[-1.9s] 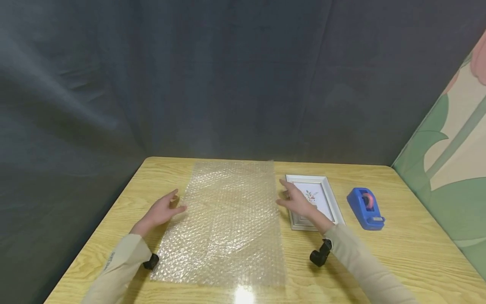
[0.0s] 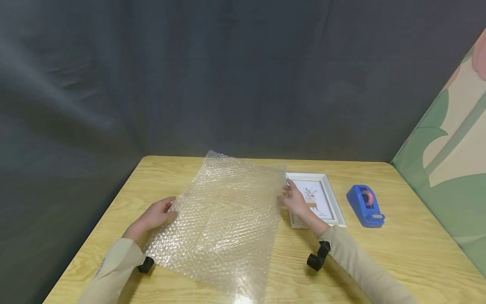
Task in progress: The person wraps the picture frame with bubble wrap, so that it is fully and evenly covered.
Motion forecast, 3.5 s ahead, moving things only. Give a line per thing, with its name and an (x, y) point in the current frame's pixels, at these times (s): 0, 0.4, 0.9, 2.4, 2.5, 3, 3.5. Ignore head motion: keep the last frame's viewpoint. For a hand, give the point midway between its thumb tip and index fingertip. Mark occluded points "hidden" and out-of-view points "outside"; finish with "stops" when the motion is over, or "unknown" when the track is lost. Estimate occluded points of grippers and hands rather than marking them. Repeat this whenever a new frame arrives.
left hand: (182, 204) (177, 213) (174, 210) (171, 224) (171, 225) (171, 224) (182, 203)
right hand: (289, 188) (288, 189) (287, 185) (289, 176) (289, 175) (290, 172) (301, 168)

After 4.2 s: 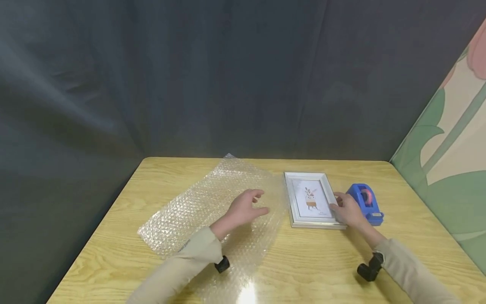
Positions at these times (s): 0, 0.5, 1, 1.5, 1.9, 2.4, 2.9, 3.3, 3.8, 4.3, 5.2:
white picture frame: (313, 199) (313, 199) (315, 204) (315, 204) (316, 204) (317, 205) (322, 203) (315, 199) (290, 195) (266, 195) (236, 201)
left hand: (272, 201) (302, 208) (305, 215) (304, 221) (302, 221) (302, 221) (305, 211) (298, 206) (275, 204) (252, 204) (221, 208)
right hand: (338, 199) (340, 203) (343, 205) (342, 206) (345, 206) (349, 207) (356, 210) (349, 205) (321, 198) (295, 197) (263, 203)

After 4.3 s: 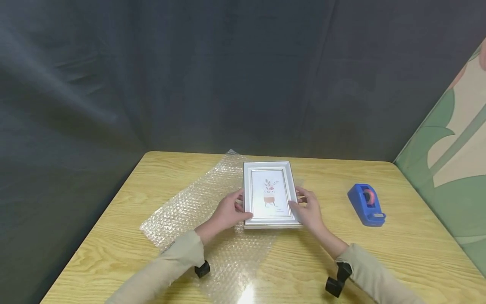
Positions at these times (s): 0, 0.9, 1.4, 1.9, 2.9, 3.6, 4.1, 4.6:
white picture frame: (270, 193) (239, 198) (234, 202) (234, 202) (233, 200) stops
left hand: (255, 202) (224, 205) (221, 208) (220, 213) (218, 217) (218, 217) (214, 218) (212, 218)
right hand: (299, 194) (266, 201) (260, 203) (258, 208) (258, 215) stops

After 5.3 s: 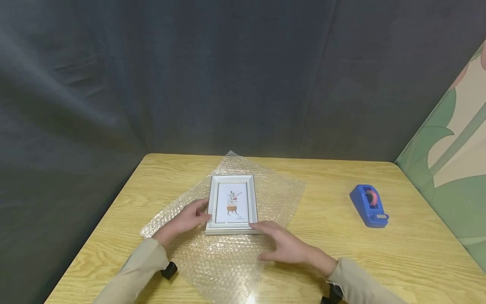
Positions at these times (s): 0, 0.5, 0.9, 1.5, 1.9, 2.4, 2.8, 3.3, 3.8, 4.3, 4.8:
clear bubble wrap sheet: (229, 216) (229, 216) (229, 216) (240, 217) (248, 216) (249, 215) stops
white picture frame: (232, 203) (232, 203) (233, 203) (245, 207) (254, 210) stops
left hand: (218, 208) (218, 199) (219, 200) (231, 204) (238, 207) (237, 205) (232, 195) (232, 193) (235, 199) (242, 205) (241, 206)
right hand: (259, 241) (254, 274) (253, 267) (267, 252) (273, 242) (274, 225) (272, 213) (272, 206) (273, 206) (273, 208) (271, 211)

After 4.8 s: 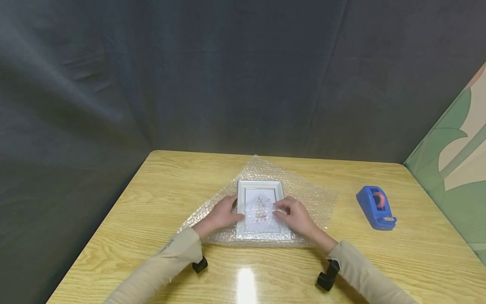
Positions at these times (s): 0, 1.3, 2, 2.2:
right hand: (279, 211) (279, 206) (288, 169) (288, 169)

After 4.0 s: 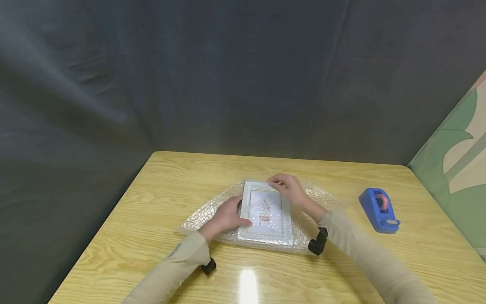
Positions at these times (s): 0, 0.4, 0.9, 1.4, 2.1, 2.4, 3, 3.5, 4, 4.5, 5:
left hand: (254, 209) (253, 209) (253, 209) (253, 209) (267, 211) (268, 213) unknown
right hand: (274, 183) (272, 197) (272, 202) (270, 209) (271, 208) (279, 203) (335, 195) (344, 199) (347, 198) (341, 203) (330, 197)

